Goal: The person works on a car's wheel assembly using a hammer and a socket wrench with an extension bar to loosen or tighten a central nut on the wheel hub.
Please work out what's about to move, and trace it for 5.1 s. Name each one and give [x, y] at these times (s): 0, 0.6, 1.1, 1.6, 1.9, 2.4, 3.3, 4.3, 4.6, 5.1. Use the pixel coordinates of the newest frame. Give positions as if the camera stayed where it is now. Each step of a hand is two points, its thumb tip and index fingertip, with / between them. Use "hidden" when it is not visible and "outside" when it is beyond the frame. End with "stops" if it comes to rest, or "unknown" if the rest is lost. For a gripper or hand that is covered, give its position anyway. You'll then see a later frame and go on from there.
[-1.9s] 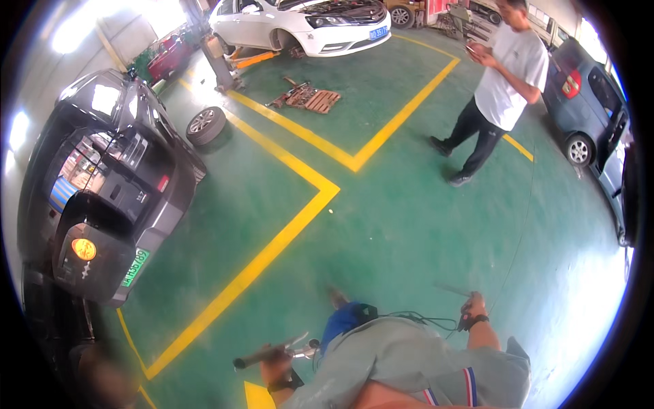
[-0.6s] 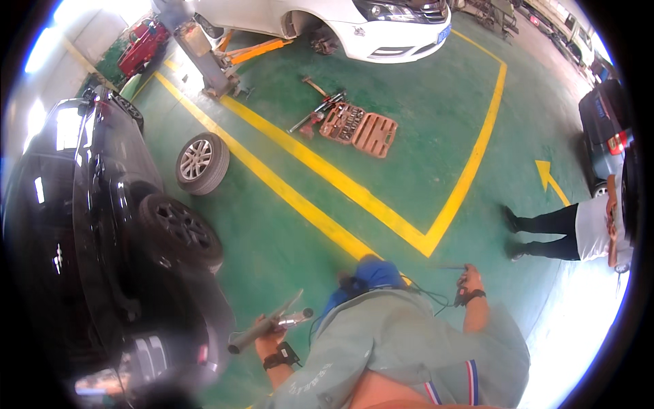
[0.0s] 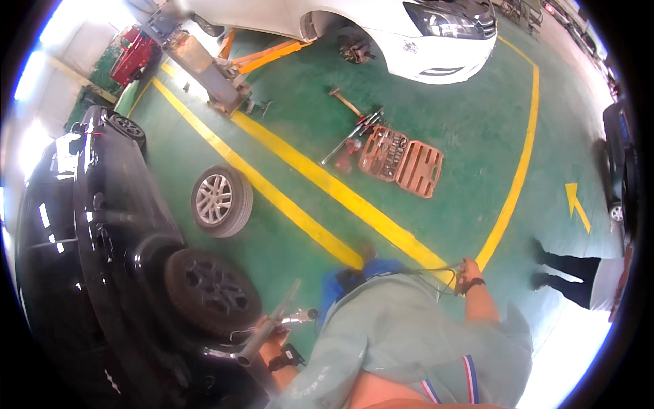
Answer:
long metal pipe: [267, 329] [206, 159] [219, 65] [245, 23] [258, 25] [280, 19] [289, 39] [303, 64] [309, 66] [316, 61]
L-shaped socket wrench bar: [450, 267] [401, 166] [364, 147] [344, 86] [328, 80] [312, 101] [324, 83] [330, 89] [327, 90] [329, 81]
wire loop strung with sockets: [298, 318] [248, 195] [236, 124] [255, 71] [271, 57] [282, 47] [280, 66] [261, 96] [263, 98] [278, 90]
left hand: [265, 314]/[277, 315] [218, 191]/[231, 196] [218, 116]/[221, 118] [244, 62]/[245, 69] [266, 49]/[266, 55] [283, 41]/[281, 45] [277, 73]/[277, 72] [268, 104]/[264, 105] [269, 107]/[267, 108] [275, 87]/[272, 86]
right hand: [465, 256]/[463, 263] [419, 167]/[417, 171] [381, 150]/[379, 153] [357, 94]/[353, 98] [336, 88]/[330, 91] [316, 104]/[311, 109] [324, 85]/[322, 89] [343, 100]/[342, 101] [337, 102]/[336, 102] [341, 87]/[339, 88]

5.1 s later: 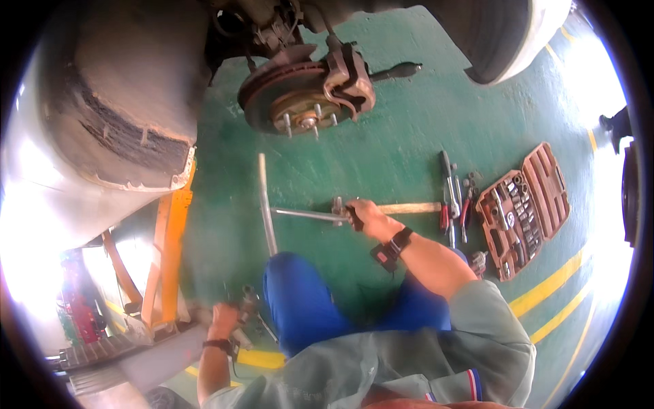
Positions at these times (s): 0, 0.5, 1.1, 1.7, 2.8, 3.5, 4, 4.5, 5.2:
L-shaped socket wrench bar: [315, 216] [305, 224] stops
wire loop strung with sockets: [248, 306] [285, 199] [377, 233] [381, 219] [393, 192] [387, 192] [393, 188] [386, 186] [371, 188]
left hand: [240, 309]/[234, 310] [273, 213]/[263, 212] [360, 173]/[367, 180] [381, 189]/[382, 194] [398, 192]/[396, 211] [407, 211]/[409, 178] [396, 196]/[400, 181] [371, 182]/[381, 178] [332, 166]/[340, 173]
right hand: [347, 202]/[348, 211] [327, 192]/[325, 180] [369, 201]/[375, 186] [389, 169]/[385, 178] [423, 142]/[417, 147] [436, 149]/[429, 159] [404, 160]/[399, 174] [448, 162]/[439, 171] [440, 169]/[436, 171]

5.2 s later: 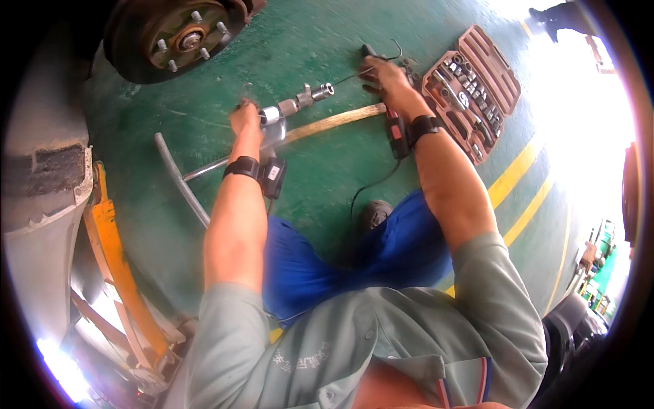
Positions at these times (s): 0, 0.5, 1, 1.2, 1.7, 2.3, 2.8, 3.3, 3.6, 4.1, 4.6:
wire loop strung with sockets: [296, 103] [331, 106] [352, 102] [345, 98] [306, 83] [258, 106] [254, 94] [221, 148] [201, 229] [177, 249] [189, 253]
large steel socket: hidden [375, 82] [410, 95] [400, 85] [347, 66] [309, 69] [403, 54] [339, 70] [248, 64] [211, 47] [196, 49]
left hand: [244, 98]/[255, 102] [257, 79]/[261, 81] [287, 51]/[311, 78] [263, 52]/[290, 77] [218, 45]/[227, 78] [170, 66]/[180, 106] [141, 100]/[155, 130] [95, 172]/[111, 198] [93, 248]/[111, 267] [104, 314]/[125, 325] [122, 317]/[141, 329]
right hand: [370, 57]/[366, 62] outside/[405, 15] [538, 21]/[530, 49] [534, 17]/[526, 49] [456, 11]/[443, 14] [311, 64]/[311, 57] [399, 31]/[390, 44] [330, 44]/[324, 64] [261, 40]/[248, 59] [206, 40]/[204, 44] [198, 34]/[192, 53]

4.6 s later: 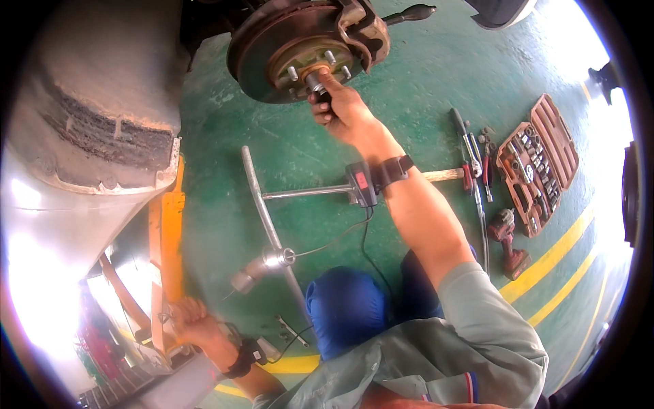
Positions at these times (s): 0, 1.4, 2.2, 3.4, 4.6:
wire loop strung with sockets: [262, 267] [281, 277] [237, 290] [246, 293] [243, 290]
left hand: [169, 303]/[184, 320] [170, 326]/[189, 344] [209, 304]/[218, 314] [271, 310]/[270, 310] [308, 96]/[320, 98]
right hand: [323, 70]/[312, 85] [319, 79]/[313, 94] [323, 68]/[315, 74] [298, 92]/[308, 94] [319, 75]/[311, 88]

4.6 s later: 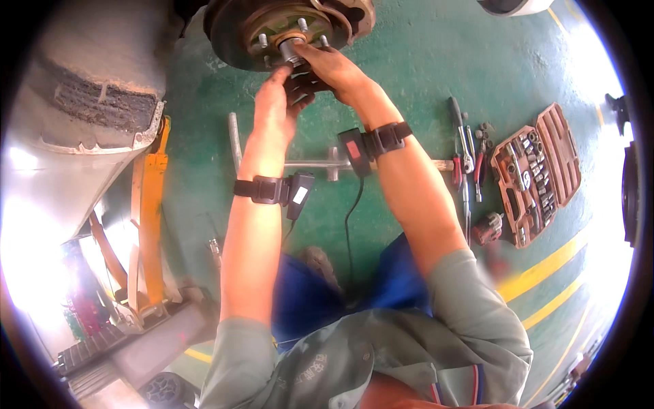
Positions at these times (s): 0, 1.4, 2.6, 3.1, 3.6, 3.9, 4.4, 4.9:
wooden-handled hammer: [439, 165] [439, 165] [430, 152] [415, 122] [377, 89] [384, 87] [381, 99] [381, 105]
left hand: [287, 63]/[301, 66] [304, 64]/[301, 59] [305, 58]/[307, 60] [299, 57]/[304, 58] [262, 62]/[305, 57] [267, 63]/[307, 60] [262, 59]/[301, 49] [264, 60]/[315, 59]
right hand: [300, 43]/[294, 56] [315, 46]/[305, 56] [397, 172]/[398, 165] [414, 131]/[415, 113] [381, 96]/[387, 85] [390, 95]/[395, 86] [378, 102]/[384, 90] [378, 104]/[385, 95]

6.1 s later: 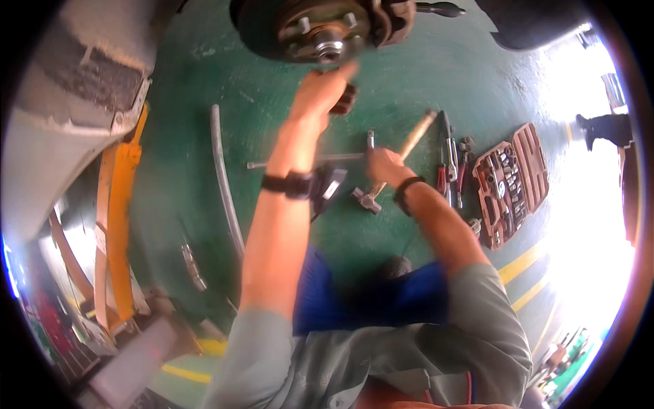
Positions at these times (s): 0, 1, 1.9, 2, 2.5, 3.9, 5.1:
L-shaped socket wrench bar: [325, 158] [274, 162] [227, 121] [227, 118] [223, 114] [218, 101] [219, 99]
left hand: [351, 63]/[345, 72] [276, 179]/[258, 160] [184, 153]/[162, 152] [182, 153]/[159, 153] [174, 139]/[153, 136] [128, 135]/[123, 127] [125, 130]/[120, 122]
right hand: [370, 165]/[374, 154] [301, 146]/[304, 145] [317, 69]/[312, 75] [320, 63]/[315, 67] [337, 58]/[318, 60] [334, 51]/[327, 56] [340, 46]/[319, 56]

